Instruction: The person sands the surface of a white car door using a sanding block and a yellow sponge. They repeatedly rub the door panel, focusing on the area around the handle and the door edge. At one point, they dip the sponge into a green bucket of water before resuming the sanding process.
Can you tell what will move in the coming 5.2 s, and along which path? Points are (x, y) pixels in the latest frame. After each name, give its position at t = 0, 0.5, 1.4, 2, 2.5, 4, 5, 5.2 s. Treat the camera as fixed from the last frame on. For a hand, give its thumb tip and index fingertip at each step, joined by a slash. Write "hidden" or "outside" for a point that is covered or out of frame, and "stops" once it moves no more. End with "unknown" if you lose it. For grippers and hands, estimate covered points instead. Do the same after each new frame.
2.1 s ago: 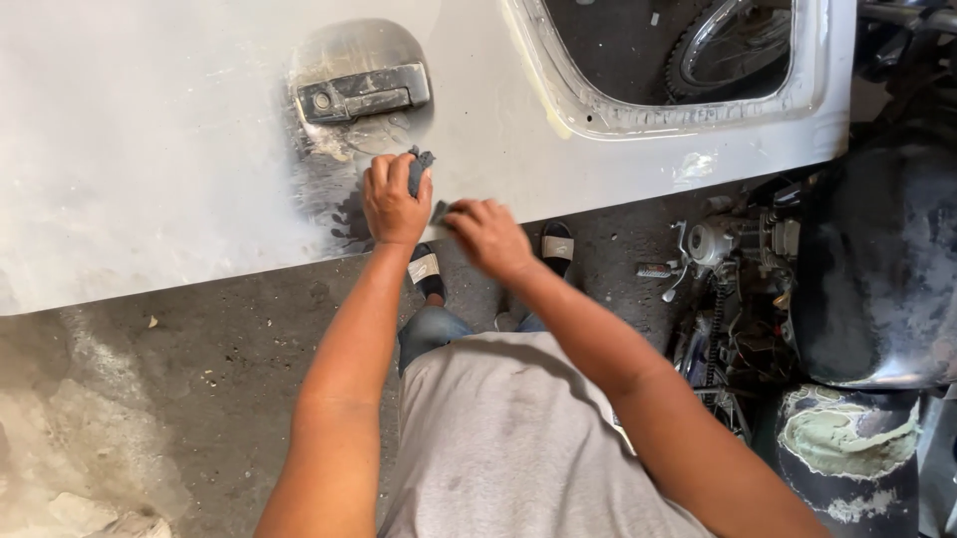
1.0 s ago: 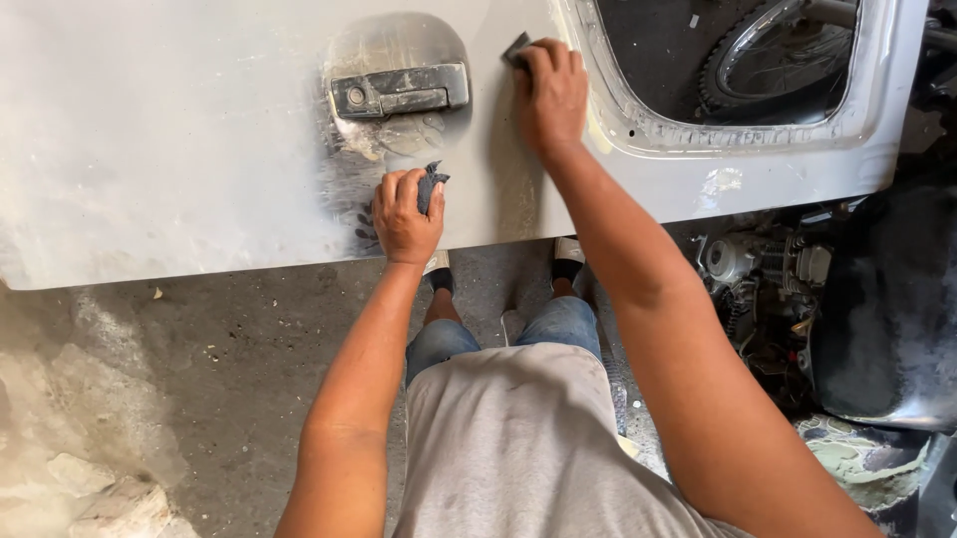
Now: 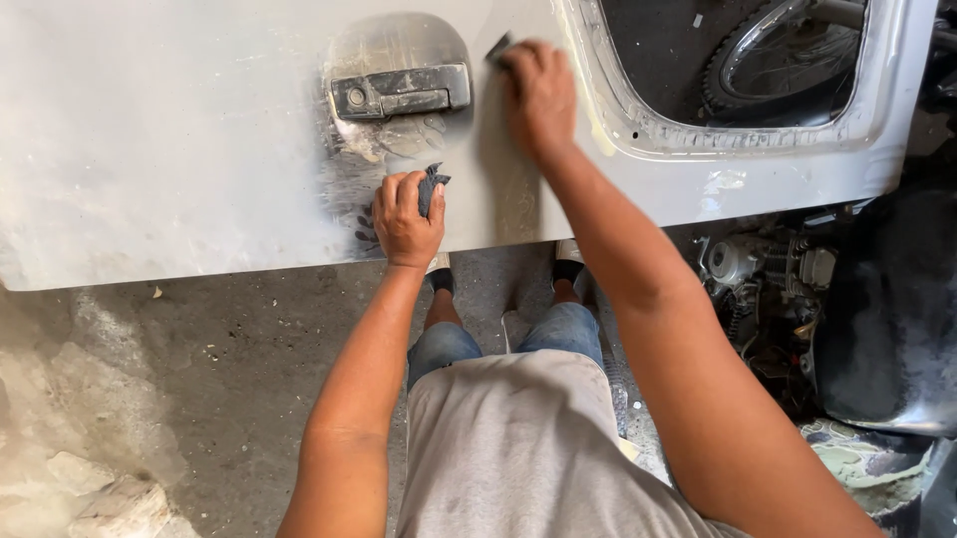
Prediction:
dark gray rag: (429, 188) (430, 188) (437, 189) (437, 191) (474, 200) (461, 152) (360, 165) (358, 163)
black sanding block: (501, 52) (499, 55) (584, 136) (509, 123) (510, 193) (464, 180) (606, 156) (437, 218)
left hand: (441, 188)/(422, 174) (443, 189)/(423, 173) (448, 189)/(430, 175) (447, 191)/(428, 176) (483, 199)/(469, 184) (459, 166)/(451, 149) (372, 158)/(352, 155) (372, 157)/(351, 153)
right hand: (502, 82)/(497, 62) (510, 72)/(500, 58) (576, 158)/(579, 142) (517, 148)/(511, 126) (523, 216)/(519, 198) (462, 200)/(464, 184) (599, 168)/(601, 160) (451, 238)/(447, 221)

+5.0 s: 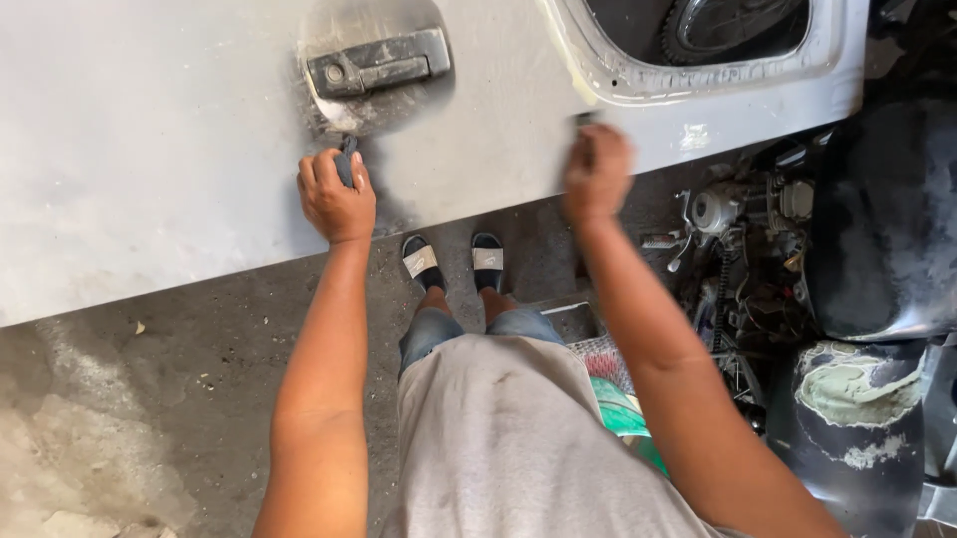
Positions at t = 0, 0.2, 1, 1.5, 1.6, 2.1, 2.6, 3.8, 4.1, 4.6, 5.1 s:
dark gray rag: (345, 164) (343, 163) (353, 159) (412, 168) (416, 167) (396, 164) (402, 164) stops
black sanding block: (585, 126) (430, 205) (634, 150) (522, 162) (619, 145) (608, 151) (560, 123) (426, 121) (474, 10) (438, 11) (458, 71)
left hand: (356, 156)/(337, 155) (356, 156)/(335, 154) (364, 155)/(345, 150) (427, 169)/(408, 157) (427, 174)/(412, 154) (406, 167)/(390, 153) (412, 171)/(394, 153) (415, 169)/(396, 152) stops
right hand: (579, 139)/(580, 131) (446, 225)/(440, 208) (615, 162)/(618, 150) (526, 175)/(523, 168) (595, 156)/(599, 144) (603, 164)/(609, 153) (561, 140)/(560, 124) (448, 142)/(435, 122) (482, 30)/(479, 12) (447, 32)/(441, 18) (467, 97)/(453, 70)

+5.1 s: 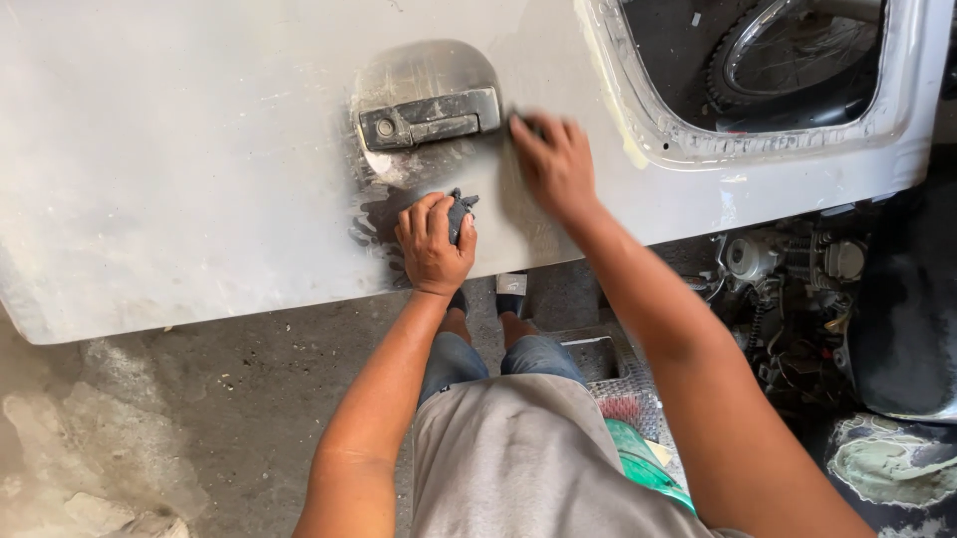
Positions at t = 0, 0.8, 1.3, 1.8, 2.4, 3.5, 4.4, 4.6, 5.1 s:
black sanding block: (517, 121) (502, 58) (540, 44) (549, 119) (512, 98) (703, 211) (693, 195) stops
left hand: (468, 216)/(450, 198) (469, 216)/(449, 196) (468, 215)/(449, 197) (469, 215)/(449, 197) (471, 214)/(451, 194) (467, 210)/(451, 185) (639, 234)/(633, 223) (596, 108)/(589, 104) (670, 141)/(660, 134)
right hand: (523, 147)/(513, 121) (510, 84)/(501, 59) (542, 75)/(530, 54) (563, 140)/(552, 120) (536, 124)/(513, 99) (673, 217)/(673, 203) (681, 209)/(697, 191) stops

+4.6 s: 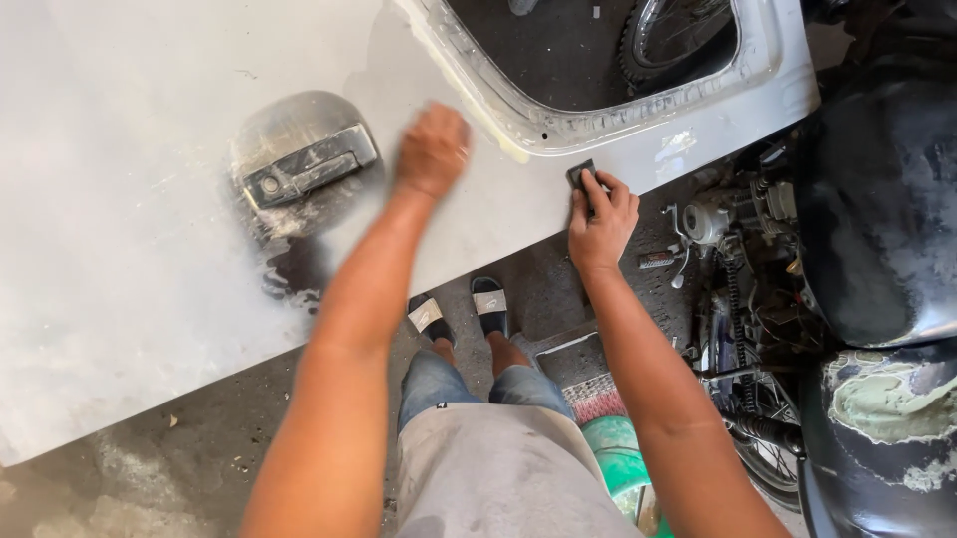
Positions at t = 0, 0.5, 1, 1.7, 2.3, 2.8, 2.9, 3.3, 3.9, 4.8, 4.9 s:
dark gray rag: hidden hidden (423, 225) (289, 267) (279, 277) (289, 272) (321, 277) (415, 256) (488, 215) (386, 75) (440, 148)
black sanding block: (582, 178) (581, 176) (517, 169) (364, 233) (489, 196) (385, 278) (499, 220) (541, 208) (589, 193) stops
left hand: (462, 128)/(455, 127) (540, 138)/(529, 134) (432, 232)/(416, 222) (300, 263)/(280, 263) (285, 268)/(264, 270) (300, 266)/(275, 265) (339, 274)/(313, 266) (418, 264)/(410, 256) (489, 231)/(482, 224) (407, 94)/(386, 88) (449, 159)/(433, 150)
right hand: (576, 193)/(584, 172) (576, 192)/(582, 171) (512, 188)/(517, 165) (392, 245)/(364, 232) (493, 209)/(484, 196) (396, 296)/(384, 281) (487, 239)/(485, 225) (540, 223)/(541, 207) (582, 209)/(593, 188) stops

